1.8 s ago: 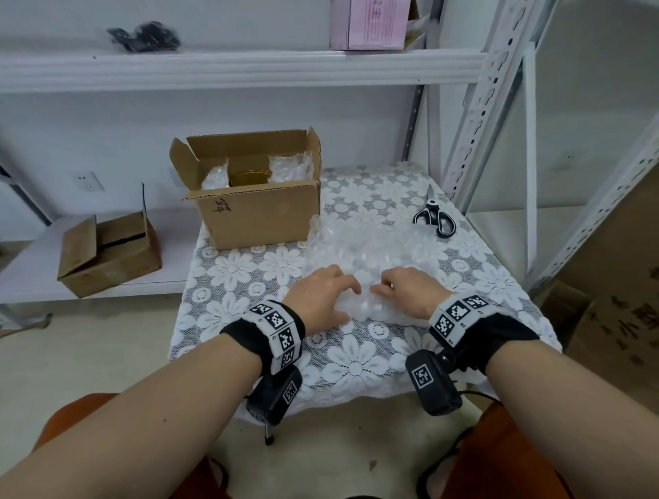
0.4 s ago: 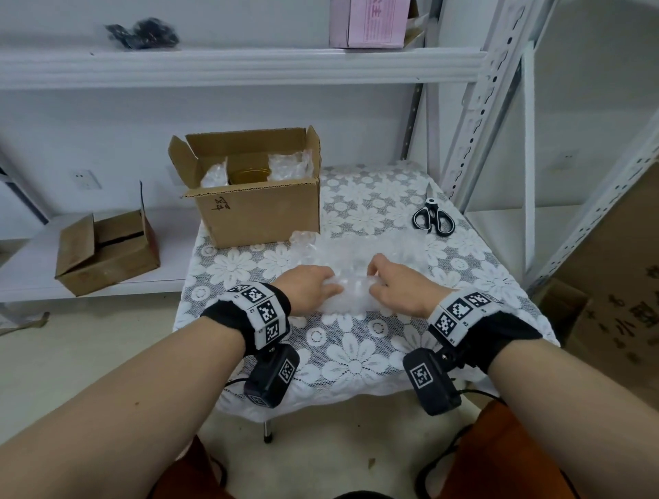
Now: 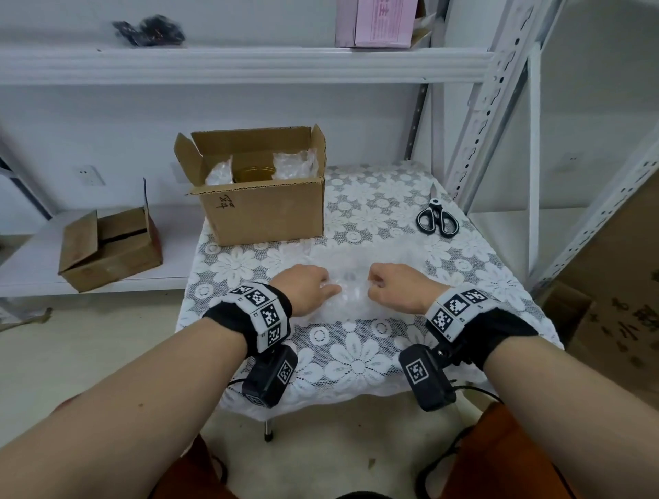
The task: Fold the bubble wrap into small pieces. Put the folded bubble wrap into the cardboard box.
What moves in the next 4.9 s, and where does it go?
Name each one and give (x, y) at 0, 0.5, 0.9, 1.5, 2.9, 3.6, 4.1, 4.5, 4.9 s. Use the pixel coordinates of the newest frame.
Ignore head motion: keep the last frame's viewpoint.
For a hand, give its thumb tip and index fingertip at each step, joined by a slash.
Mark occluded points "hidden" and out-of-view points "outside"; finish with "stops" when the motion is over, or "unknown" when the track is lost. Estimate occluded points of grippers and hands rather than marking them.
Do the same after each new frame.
clear bubble wrap sheet: (354, 279) (357, 280) (355, 282) (356, 289) (344, 286) (349, 279) (348, 254) (345, 254) (315, 228)
left hand: (338, 284)/(326, 282) (356, 311)/(362, 279) (353, 302)/(356, 271) (350, 287)/(350, 269) (339, 316)/(321, 259) (301, 298)/(315, 265) (308, 263)/(308, 243) (326, 263)/(321, 251) (303, 207)/(294, 214)
right hand: (370, 288)/(369, 285) (368, 279)/(372, 270) (352, 291)/(358, 272) (368, 298)/(360, 281) (359, 258)/(358, 255) (383, 294)/(378, 250) (374, 270)/(375, 255) (362, 272)/(361, 251) (325, 225)/(325, 214)

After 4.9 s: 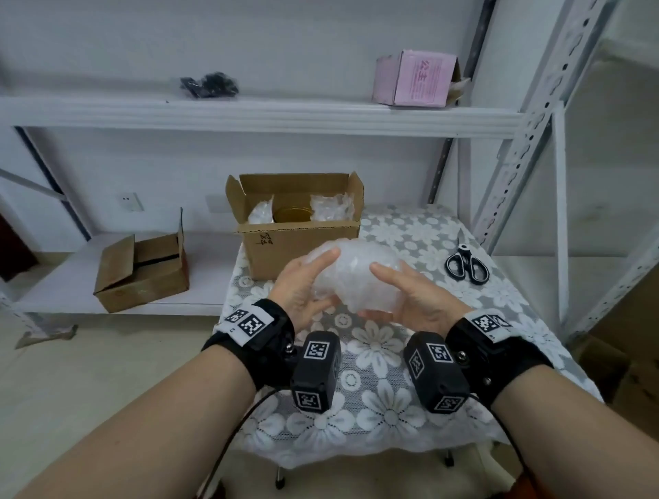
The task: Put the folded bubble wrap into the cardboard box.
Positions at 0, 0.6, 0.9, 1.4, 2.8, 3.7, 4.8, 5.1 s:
clear bubble wrap sheet: (354, 272) (311, 163) (304, 191) (305, 197) (301, 206) stops
left hand: (345, 252)/(332, 256) (290, 149)/(268, 152) (288, 190)/(264, 181) (307, 215)/(308, 181) (304, 218)/(300, 195) (305, 215)/(307, 196) (303, 212)/(292, 195) (303, 224)/(310, 196)
right hand: (366, 271)/(363, 258) (321, 166)/(331, 145) (314, 198)/(324, 176) (310, 208)/(321, 169) (303, 218)/(314, 202) stops

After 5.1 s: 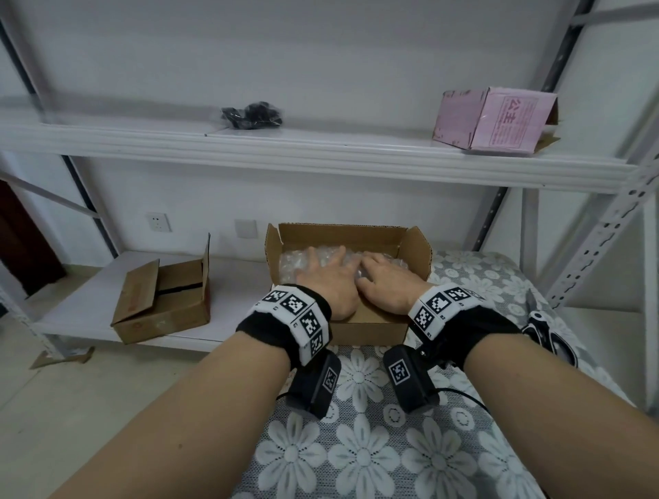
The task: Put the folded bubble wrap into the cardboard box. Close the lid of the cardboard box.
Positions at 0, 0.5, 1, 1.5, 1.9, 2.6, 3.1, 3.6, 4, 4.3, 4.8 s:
clear bubble wrap sheet: (345, 262) (347, 262) (347, 263) (348, 263) (344, 263) (339, 262) (332, 257) (317, 260) (315, 261) (308, 264) (321, 264)
brown cardboard box with handwritten mark: (347, 293) (347, 293) (347, 293) (346, 294) (345, 291) (342, 294) (341, 293) (329, 293) stops
left hand: (351, 287)/(359, 251) (374, 277)/(364, 258) (375, 280)/(364, 259) (377, 280)/(365, 260) (377, 280)/(365, 259) (376, 279)/(364, 258) (341, 291)/(332, 250) (303, 284)/(274, 236) (311, 287)/(268, 245) (312, 287)/(272, 242) (323, 295)/(303, 253)
right hand: (355, 278)/(358, 257) (374, 281)/(381, 260) (374, 286)/(390, 300) (391, 271)/(395, 281) (389, 243)/(381, 225) (375, 268)/(368, 252) (335, 272)/(333, 252) (301, 274)/(311, 258) (302, 277)/(311, 259) (327, 273)/(316, 259) (299, 286)/(309, 256)

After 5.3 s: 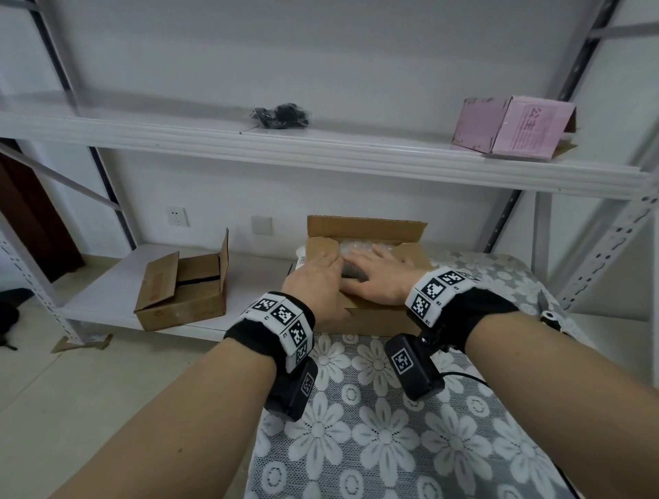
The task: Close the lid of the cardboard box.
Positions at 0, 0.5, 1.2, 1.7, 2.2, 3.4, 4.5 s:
left hand: (354, 312)/(344, 251) (346, 295)/(332, 278) (359, 258)/(333, 239) (351, 253)/(341, 240) (383, 281)/(376, 252) (379, 287)/(369, 257) (384, 286)/(361, 245)
right hand: (334, 281)/(339, 252) (348, 298)/(349, 264) (391, 251)/(401, 254) (395, 264)/(389, 263) (388, 261)/(380, 259) (384, 260)/(377, 247) (378, 253)/(376, 236)

